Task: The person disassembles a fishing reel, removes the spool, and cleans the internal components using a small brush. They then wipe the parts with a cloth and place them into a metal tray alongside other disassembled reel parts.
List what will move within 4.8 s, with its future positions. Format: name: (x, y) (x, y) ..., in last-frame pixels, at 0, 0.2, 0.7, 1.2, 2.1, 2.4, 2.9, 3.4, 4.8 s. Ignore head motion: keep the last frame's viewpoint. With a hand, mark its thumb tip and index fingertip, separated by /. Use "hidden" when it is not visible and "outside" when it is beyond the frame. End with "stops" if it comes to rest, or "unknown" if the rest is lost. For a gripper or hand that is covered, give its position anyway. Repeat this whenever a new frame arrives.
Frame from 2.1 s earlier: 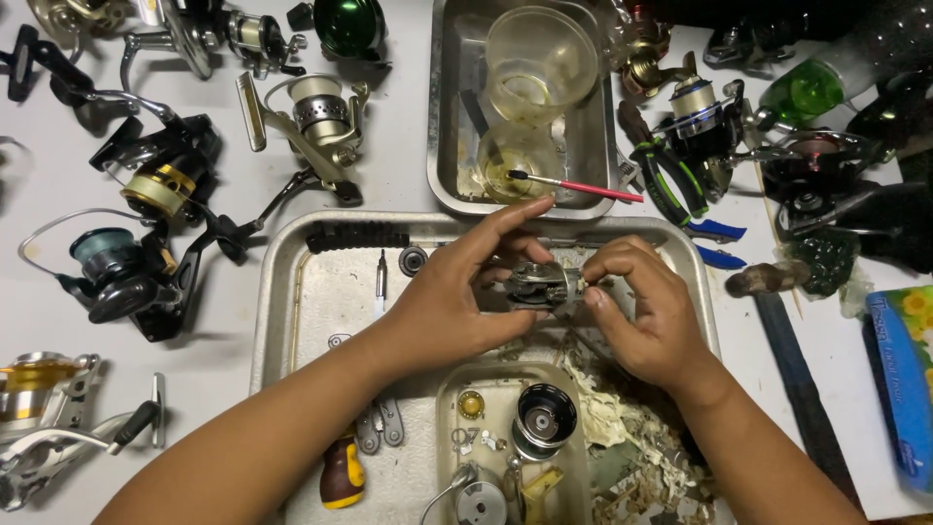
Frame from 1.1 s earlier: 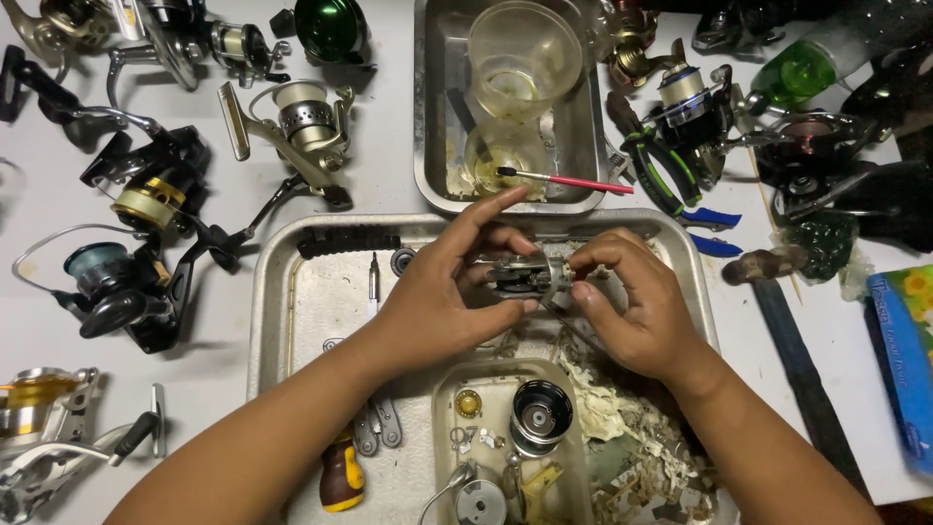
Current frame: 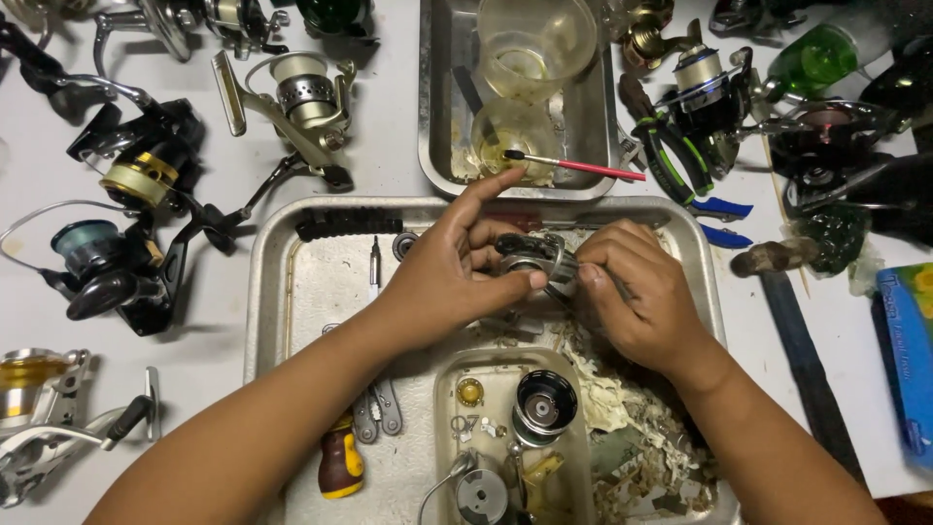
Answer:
left hand: (542, 286)/(522, 170) (541, 281)/(520, 171) (541, 291)/(522, 172) (541, 290)/(525, 172) (542, 294)/(531, 174) (544, 298)/(535, 177) (542, 299)/(542, 179) (534, 309)/(549, 189) (532, 308)/(552, 192)
right hand: (586, 266)/(585, 283) (576, 271)/(580, 269) (586, 264)/(581, 284) (582, 271)/(577, 258) (578, 270)/(578, 271) stops

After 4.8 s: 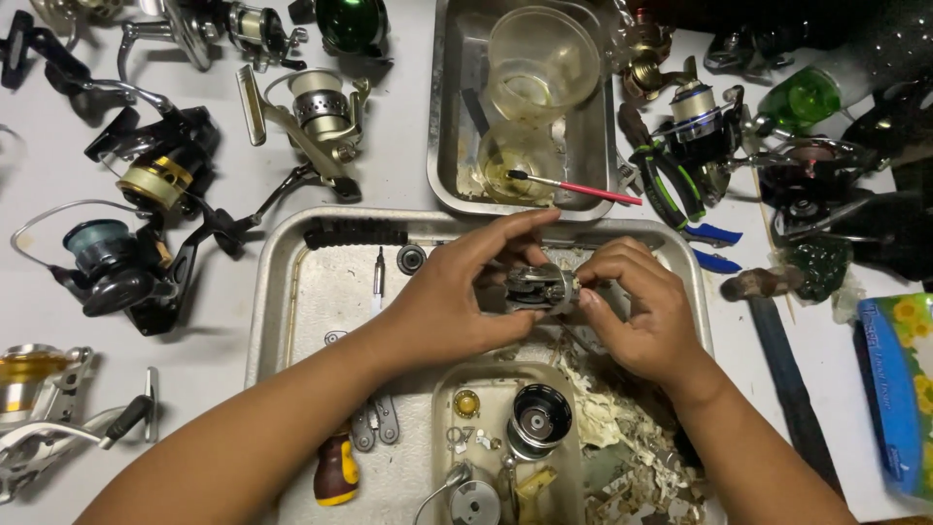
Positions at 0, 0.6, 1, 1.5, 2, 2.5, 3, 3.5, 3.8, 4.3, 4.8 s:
left hand: (533, 322)/(556, 212) (528, 318)/(559, 213) (527, 317)/(558, 210) (526, 318)/(562, 218) (533, 325)/(563, 225) (525, 319)/(562, 224) (526, 320)/(565, 230) (528, 328)/(572, 248) (531, 325)/(567, 238) stops

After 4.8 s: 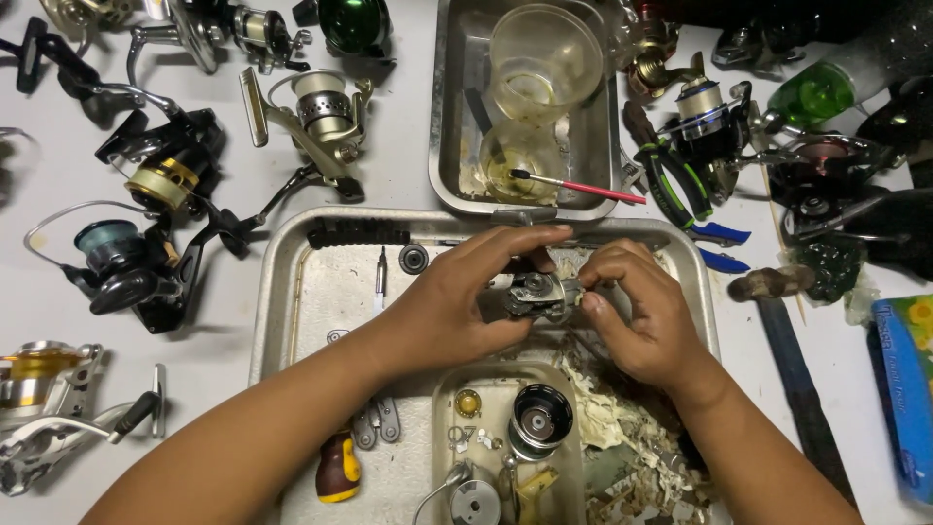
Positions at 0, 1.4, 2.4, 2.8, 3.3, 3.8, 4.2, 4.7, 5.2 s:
open grey fishing reel body: (539, 293) (537, 274) (543, 285) (542, 287) (551, 294) (553, 292) (555, 294) stops
left hand: (530, 327)/(564, 234) (544, 305)/(545, 216) (541, 312)/(561, 227) (543, 313)/(562, 222) (543, 319)/(562, 215) (545, 319)/(561, 218) stops
right hand: (588, 296)/(583, 288) (579, 288)/(584, 282) (568, 311)/(561, 290) (560, 322)/(558, 293) (552, 328)/(556, 303) (554, 326)/(562, 302) (557, 329)/(568, 302) (553, 332)/(564, 302) (550, 339)/(577, 305)

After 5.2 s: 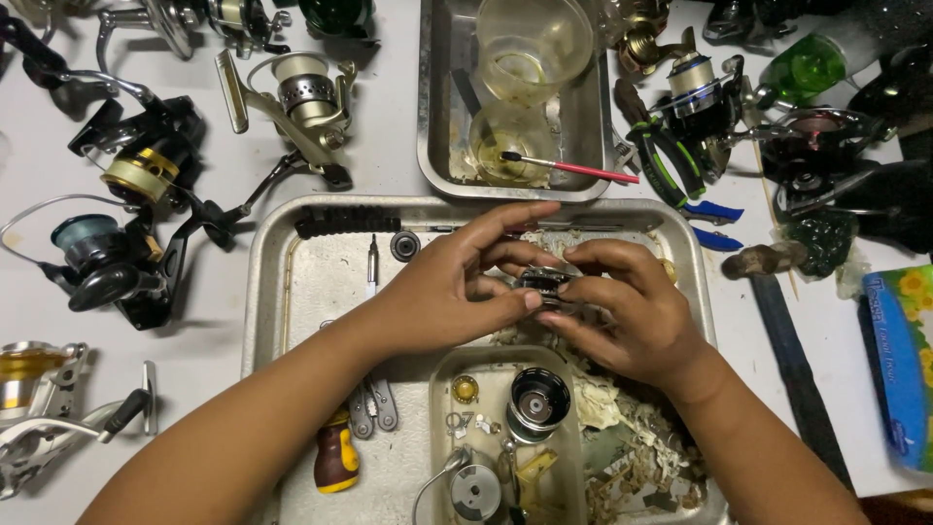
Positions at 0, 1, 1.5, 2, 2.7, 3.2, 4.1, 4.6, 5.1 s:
open grey fishing reel body: (547, 283) (552, 263) (551, 253) (514, 212) (550, 273) (561, 280) stops
left hand: (538, 304)/(557, 206) (540, 265)/(542, 214) (540, 263)/(531, 207) (500, 213)/(486, 158) (548, 305)/(553, 206) (549, 318)/(562, 263) (543, 319)/(556, 265) (548, 319)/(566, 268) (536, 304)/(554, 258)
right hand: (546, 323)/(571, 288) (562, 289)/(570, 270) (585, 282)/(586, 273) (544, 314)/(554, 268) (559, 312)/(578, 281) (571, 301)/(578, 296) (566, 302)/(557, 307) (568, 314)/(585, 287) (600, 281)/(602, 267)

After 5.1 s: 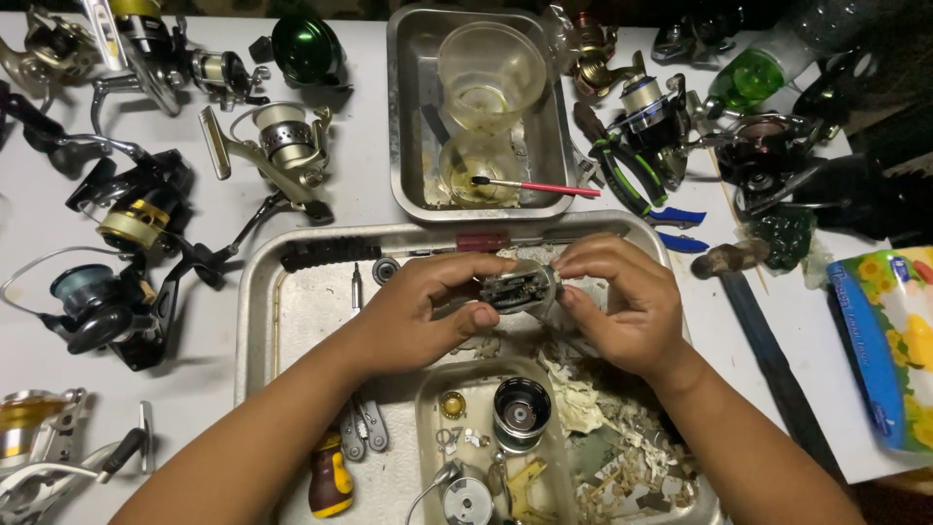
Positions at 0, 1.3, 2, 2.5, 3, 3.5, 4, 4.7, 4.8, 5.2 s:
open grey fishing reel body: (519, 289) (485, 238) (518, 250) (522, 264) (522, 270) stops
left hand: (496, 312)/(514, 269) (456, 254)/(497, 252) (491, 291)/(517, 255) (493, 296)/(521, 256) (496, 295)/(524, 258) (494, 298)/(524, 262) (495, 301)/(527, 269) (492, 294)/(522, 275) (495, 296)/(525, 277) (499, 298)/(526, 279)
right hand: (559, 287)/(560, 274) (526, 250)/(525, 223) (565, 243)/(548, 241) (562, 263)/(556, 251) (567, 271)/(562, 256) (574, 262)/(558, 276) (565, 273)/(559, 269) (562, 272)/(560, 263) (563, 270)/(560, 266) (570, 262)/(557, 277)

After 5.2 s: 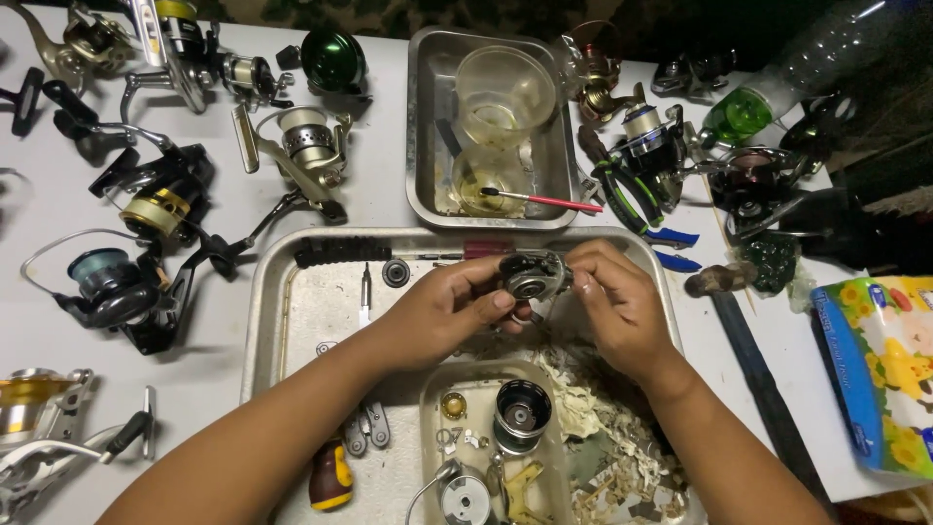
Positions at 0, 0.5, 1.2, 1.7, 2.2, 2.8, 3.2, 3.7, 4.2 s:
open grey fishing reel body: (532, 276) (530, 274) (529, 267) (527, 267) (523, 259) (518, 256) (494, 231) (468, 203) (380, 150)
left hand: (512, 297)/(536, 282) (509, 297)/(535, 285) (503, 288)/(529, 286) (501, 287)/(525, 285) (498, 278)/(521, 280) (493, 278)/(515, 273) (473, 256)/(487, 257) (451, 228)/(455, 241) (372, 181)/(388, 186)
right hand: (578, 268)/(564, 284) (578, 270)/(565, 264) (571, 268)/(564, 266) (568, 267)/(560, 276) (565, 268)/(556, 263) (567, 255)/(552, 266) (616, 415)/(595, 385) (583, 440)/(579, 429) (501, 319)/(502, 309)

